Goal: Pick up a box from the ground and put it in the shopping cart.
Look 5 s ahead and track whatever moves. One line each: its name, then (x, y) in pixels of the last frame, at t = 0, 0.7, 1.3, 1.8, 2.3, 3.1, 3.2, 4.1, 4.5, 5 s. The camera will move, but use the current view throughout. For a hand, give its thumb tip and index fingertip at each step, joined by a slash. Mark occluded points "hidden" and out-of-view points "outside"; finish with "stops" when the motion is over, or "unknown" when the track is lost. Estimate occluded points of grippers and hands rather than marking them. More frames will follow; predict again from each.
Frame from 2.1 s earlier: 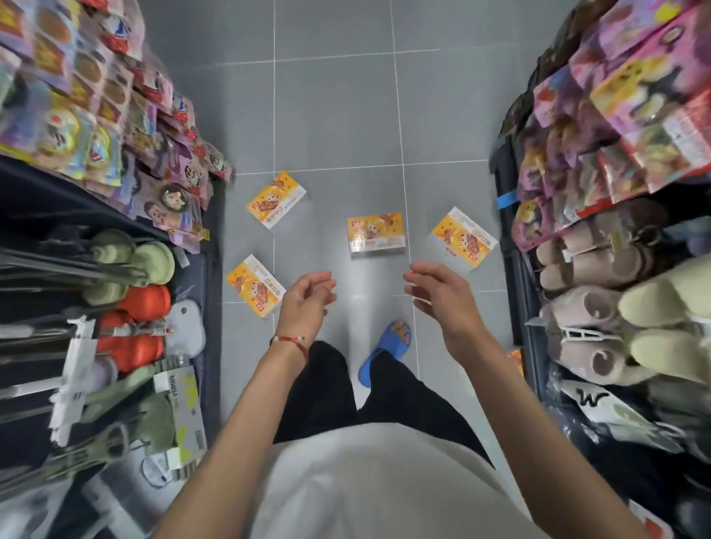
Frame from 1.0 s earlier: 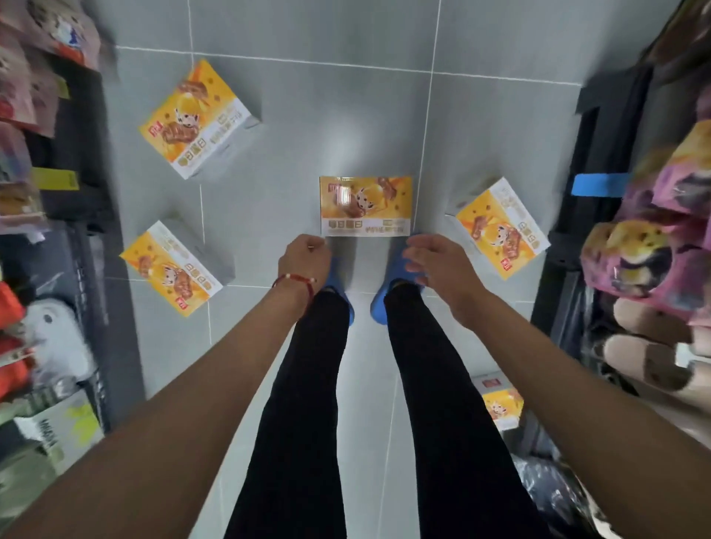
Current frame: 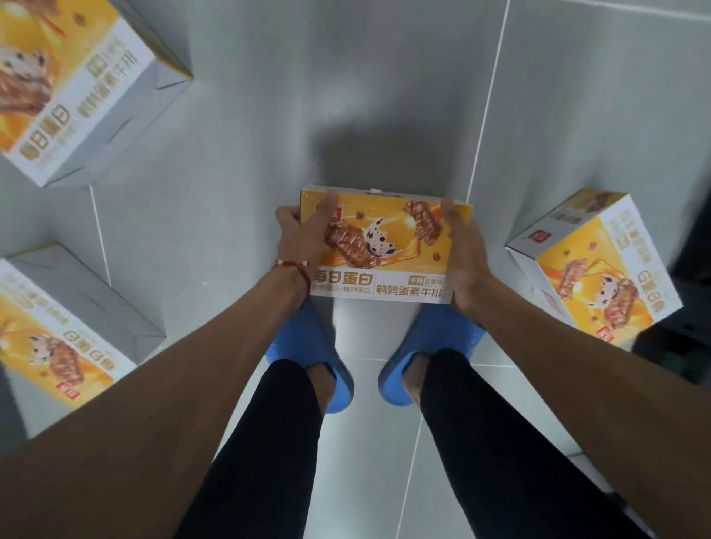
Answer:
yellow and white snack box: (384, 244) (376, 435) hidden hidden hidden hidden hidden outside outside outside
left hand: (335, 193)/(311, 214) (50, 395)/(50, 428) unknown
right hand: (434, 196)/(428, 222) (606, 357)/(650, 362) unknown

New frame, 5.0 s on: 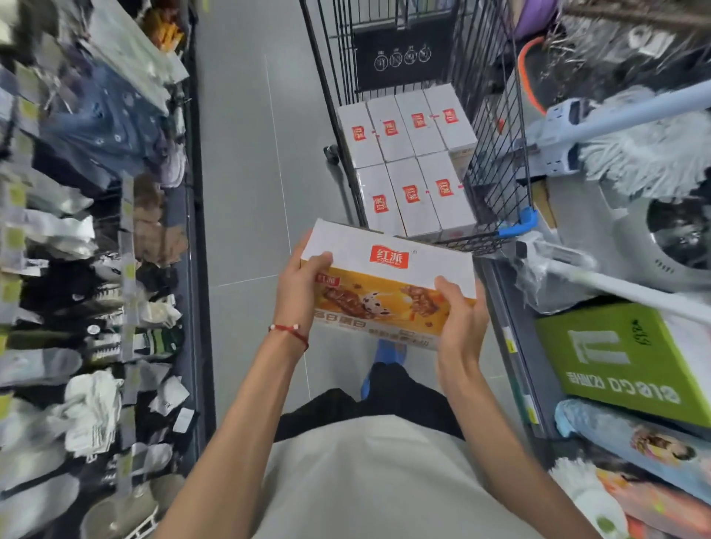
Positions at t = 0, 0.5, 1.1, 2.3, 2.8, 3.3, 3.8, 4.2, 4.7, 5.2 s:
yellow and white snack box: (386, 283) (426, 171) (469, 135) (499, 141) (485, 141) (495, 148) (482, 176) (479, 182) stops
left hand: (330, 255)/(325, 241) (386, 134)/(386, 119) (433, 105)/(454, 86) (481, 115)/(492, 108) (455, 123)/(469, 106) (496, 122)/(488, 118) (474, 153)/(474, 140) (462, 159)/(468, 139) (462, 148)/(467, 137) (448, 154)/(460, 154)
right hand: (438, 281)/(451, 265) (472, 180)/(486, 178) (487, 162)/(519, 169) (497, 168)/(526, 180) (475, 184)/(503, 183) (508, 170)/(523, 184) (491, 200)/(502, 212) (481, 208)/(500, 223) (485, 205)/(494, 204) (462, 229)/(474, 227)

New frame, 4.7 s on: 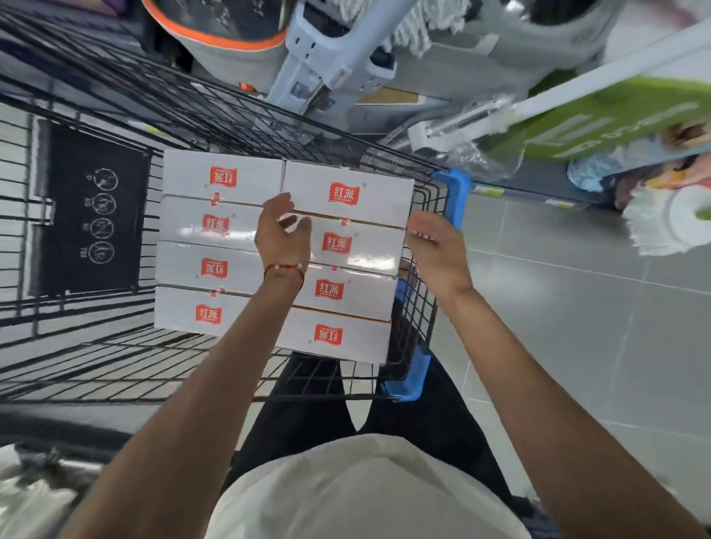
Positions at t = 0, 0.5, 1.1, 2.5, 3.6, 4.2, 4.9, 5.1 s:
left hand: (308, 220)/(290, 200) (358, 309)/(364, 288) (536, 488)/(564, 483) outside outside outside outside outside
right hand: (411, 238)/(408, 218) (477, 339)/(477, 315) outside outside outside outside outside outside

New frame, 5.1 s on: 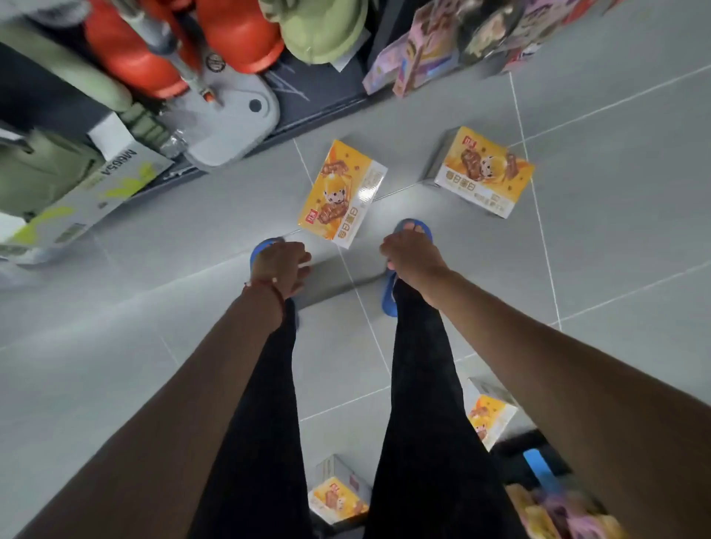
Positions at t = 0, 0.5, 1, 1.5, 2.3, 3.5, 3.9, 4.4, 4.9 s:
yellow and white snack box: (342, 193) (342, 193) (339, 195) (345, 228) (208, 437) outside outside outside outside
left hand: (304, 247)/(307, 245) (329, 244)/(332, 245) (332, 204)/(325, 218) (304, 229)/(306, 253) outside/(93, 505) outside outside outside outside
right hand: (386, 242)/(389, 245) (400, 189)/(399, 183) (349, 166)/(354, 167) (347, 176)/(371, 189) (262, 396)/(248, 338) outside outside outside outside

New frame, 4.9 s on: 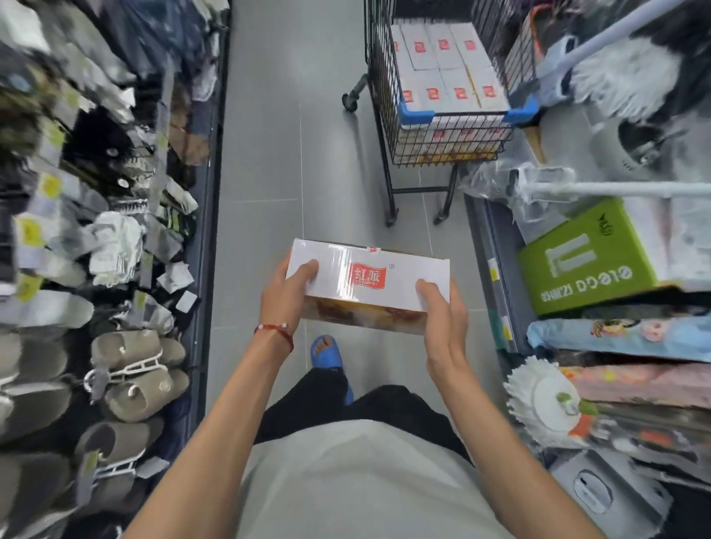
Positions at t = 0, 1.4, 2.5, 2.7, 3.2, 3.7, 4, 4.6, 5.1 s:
yellow and white snack box: (368, 284) outside outside (470, 12) (478, 39) (481, 41) stops
left hand: (310, 262)/(308, 252) outside outside outside outside outside outside outside outside
right hand: (424, 282)/(424, 272) outside outside/(498, 0) outside/(501, 2) outside/(504, 23) outside/(507, 19) (493, 1)/(507, 20) outside/(501, 23) outside

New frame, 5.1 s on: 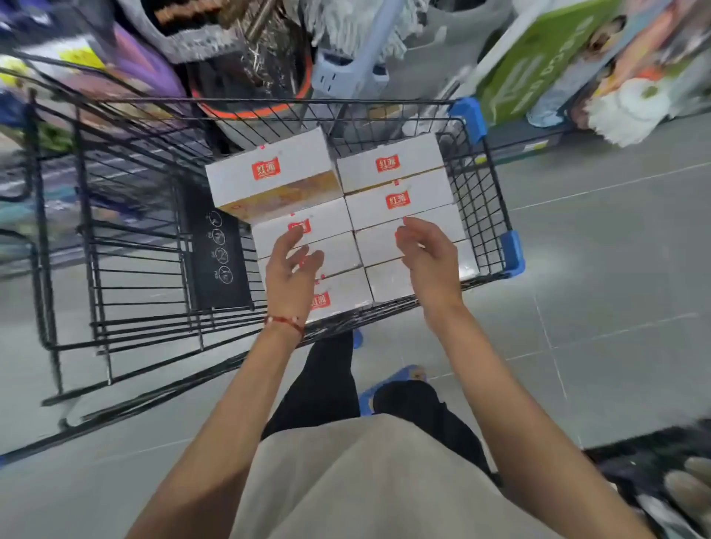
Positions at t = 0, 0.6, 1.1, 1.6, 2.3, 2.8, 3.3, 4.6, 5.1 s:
left hand: (317, 255)/(304, 229) (584, 345)/(598, 324) outside outside outside outside outside outside outside
right hand: (401, 242)/(399, 224) (659, 389)/(655, 367) outside outside outside outside outside outside outside

